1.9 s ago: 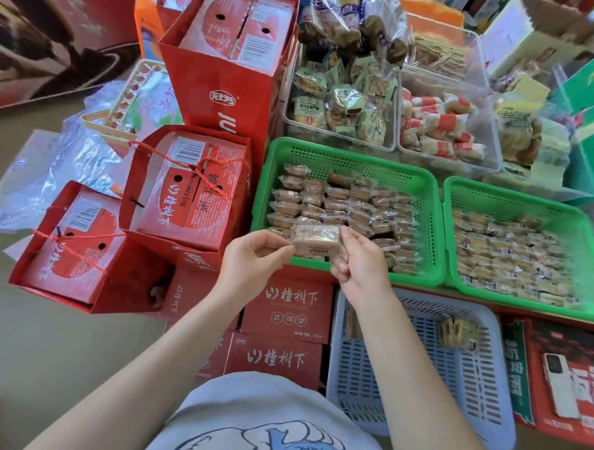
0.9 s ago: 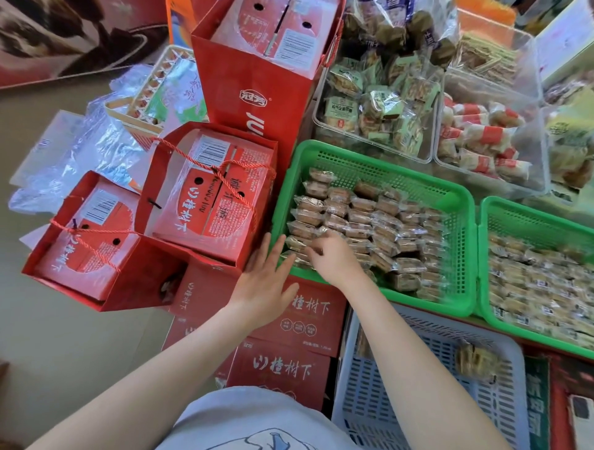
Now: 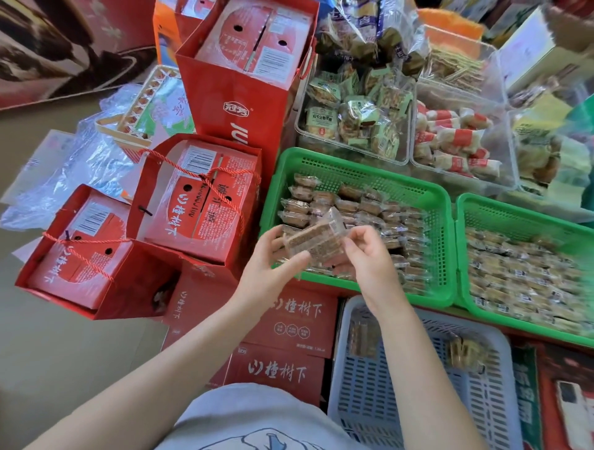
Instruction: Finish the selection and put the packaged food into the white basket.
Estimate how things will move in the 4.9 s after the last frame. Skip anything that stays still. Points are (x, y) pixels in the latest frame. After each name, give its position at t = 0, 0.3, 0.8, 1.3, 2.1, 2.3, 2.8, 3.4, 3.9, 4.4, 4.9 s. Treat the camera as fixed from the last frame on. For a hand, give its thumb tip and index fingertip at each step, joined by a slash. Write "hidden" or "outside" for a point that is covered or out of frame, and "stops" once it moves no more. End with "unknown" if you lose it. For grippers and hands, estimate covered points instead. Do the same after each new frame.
clear-wrapped brown biscuit packet: (315, 241) (326, 268) (333, 289) (325, 310) (328, 289) (326, 252) (290, 243) (285, 243) stops
clear-wrapped brown biscuit packet: (291, 230) (291, 230) (291, 230) (291, 230) (291, 230) (291, 230) (291, 230) (289, 232) (316, 211) (337, 280) (326, 317)
left hand: (306, 252)/(289, 229) (306, 257)/(318, 248) (301, 273)/(309, 275) (301, 275)/(296, 295) (302, 280)/(303, 271) (282, 269)/(273, 246) (290, 271)/(275, 238) (298, 265)/(288, 248) (287, 251)/(289, 244) (316, 280)/(321, 268) (303, 295)/(309, 285)
right hand: (345, 238)/(341, 241) (359, 257)/(349, 270) (361, 297)/(365, 288) (382, 302)/(371, 331) (350, 265)/(341, 267) (336, 250)/(342, 236) (294, 255)/(294, 240) (309, 235)/(304, 233) (347, 212)/(345, 212) (380, 273)/(377, 277) (367, 317)/(363, 303)

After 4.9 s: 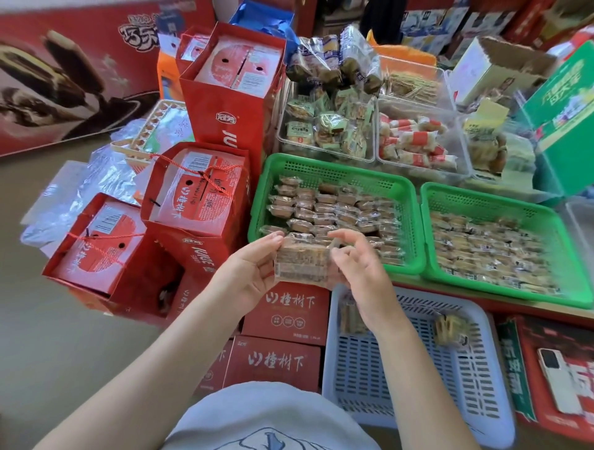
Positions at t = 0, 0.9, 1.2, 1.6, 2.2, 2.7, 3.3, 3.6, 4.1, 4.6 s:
clear-wrapped brown biscuit packet: (303, 263) (308, 234) (298, 224) (288, 217) (278, 220) stops
clear-wrapped brown biscuit packet: (280, 212) (280, 212) (280, 212) (280, 212) (280, 212) (280, 207) (296, 225) (303, 254) (324, 261) (329, 248)
left hand: (282, 241)/(287, 236) (296, 233)/(286, 230) (268, 225)/(268, 231) (268, 229)/(269, 225) (292, 233)/(283, 219) (290, 233)/(283, 219) (280, 208)/(290, 207) (291, 232)/(291, 236) (291, 247)/(299, 247) (303, 261)/(299, 245)
right hand: (331, 250)/(327, 240) (330, 228)/(323, 229) (321, 221)/(318, 218) (300, 214)/(299, 214) (289, 208)/(291, 205) (290, 204)/(290, 205) (320, 219)/(312, 217) (320, 215)/(322, 234) (358, 225)/(354, 238) (361, 226)/(351, 234)

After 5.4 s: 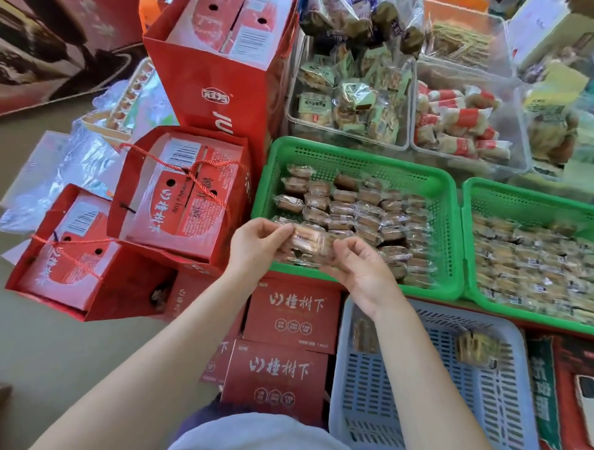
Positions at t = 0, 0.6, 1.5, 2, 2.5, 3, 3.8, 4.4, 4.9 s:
clear-wrapped brown biscuit packet: (307, 240) (289, 197) (285, 212) (285, 212) (285, 212) (285, 212) (285, 212) (285, 212) hidden
clear-wrapped brown biscuit packet: (289, 203) (289, 202) (290, 200) (301, 170) (313, 273) (333, 326) (352, 308) (349, 284) (331, 267)
left hand: (289, 224)/(285, 234) (278, 242)/(275, 240) (289, 232)/(286, 215) (290, 233)/(288, 211) (316, 254)/(306, 219) (320, 295)/(320, 296) (344, 304)/(330, 314) (358, 293)/(357, 271) (327, 266)/(323, 248)
right hand: (333, 242)/(336, 248) (307, 193)/(313, 201) (303, 199)/(304, 199) (319, 170)/(317, 172) (339, 251)/(336, 256) (352, 287)/(352, 291) (375, 294)/(373, 315) (377, 262)/(364, 283) (363, 234)/(354, 246)

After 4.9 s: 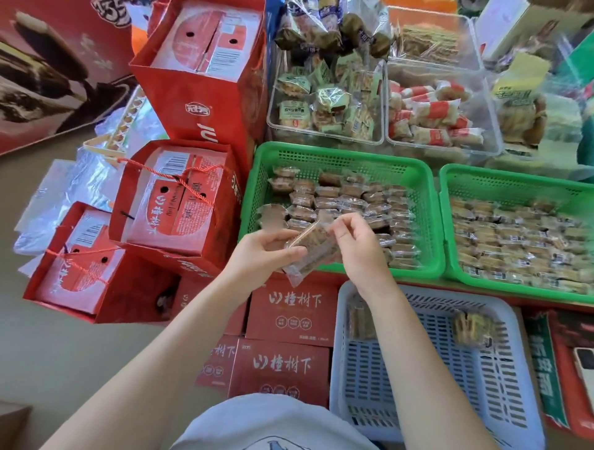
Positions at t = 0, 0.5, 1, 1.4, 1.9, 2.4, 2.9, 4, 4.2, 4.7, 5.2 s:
clear-wrapped brown biscuit packet: (310, 251) (292, 175) (280, 182) (278, 199) stops
clear-wrapped brown biscuit packet: (280, 185) (280, 185) (280, 185) (280, 185) (280, 185) (278, 177) (305, 191) (312, 313) (325, 321) (367, 323) (357, 266)
left hand: (305, 249)/(301, 234) (280, 223)/(260, 192) (284, 215)/(273, 189) (285, 218)/(271, 193) (286, 218)/(271, 193) (286, 218)/(269, 196) (269, 202)/(267, 188) (306, 286)/(301, 279) (302, 278)/(318, 270) (341, 305)/(348, 291) (338, 262)/(322, 246)
right hand: (335, 217)/(329, 230) (302, 182)/(312, 170) (294, 184)/(287, 181) (293, 185)/(292, 181) (297, 184)/(290, 176) (297, 164)/(287, 160) (339, 181)/(332, 183) (335, 318)/(340, 291) (358, 331)/(363, 319) (404, 284)/(406, 290) (388, 254)/(390, 255)

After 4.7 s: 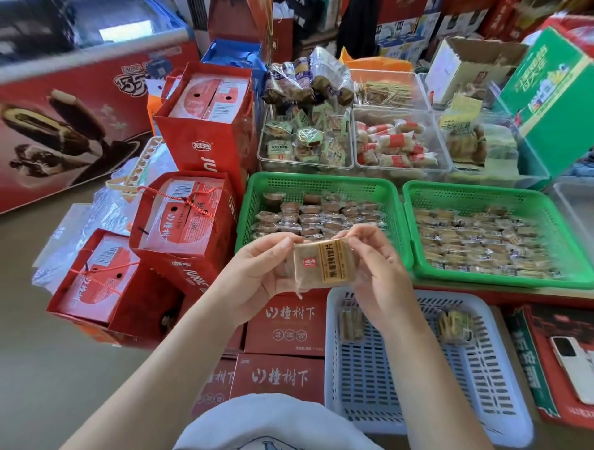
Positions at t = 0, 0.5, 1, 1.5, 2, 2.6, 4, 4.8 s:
clear-wrapped brown biscuit packet: (323, 264) (322, 239) (297, 219) (278, 188) (269, 205) stops
clear-wrapped brown biscuit packet: (274, 199) (274, 199) (274, 199) (274, 198) (275, 198) (274, 181) (298, 252) (321, 236)
left hand: (298, 240)/(307, 241) (304, 231)/(295, 227) (276, 217)/(277, 221) (270, 224)/(251, 200) (277, 218)/(268, 204) (278, 214)/(266, 201) (271, 236)/(277, 236) (308, 244)/(298, 237)
right hand: (348, 238)/(348, 239) (346, 232)/(346, 230) (325, 214)/(314, 219) (294, 191)/(296, 194) (279, 189)/(286, 190) (288, 173)/(288, 177) (329, 227)/(323, 240) (344, 232)/(336, 231)

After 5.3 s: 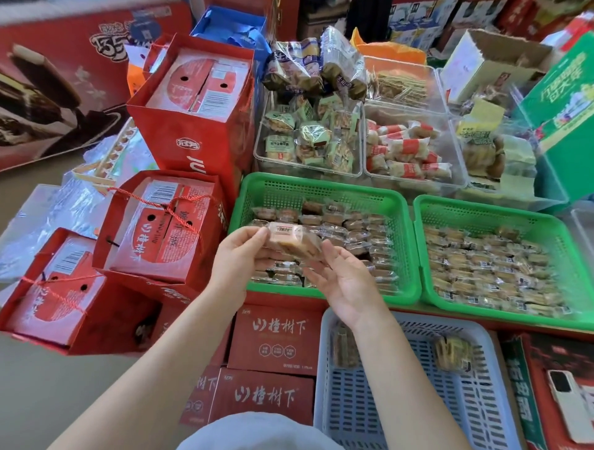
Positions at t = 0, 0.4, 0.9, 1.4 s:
clear-wrapped brown biscuit packet: (294, 240) (286, 195) (264, 203) (266, 202)
left hand: (266, 231)/(272, 237) (266, 245)/(249, 219) stops
right hand: (322, 243)/(312, 245) (305, 197)/(304, 205) (271, 196)/(280, 201) (279, 205)/(287, 200)

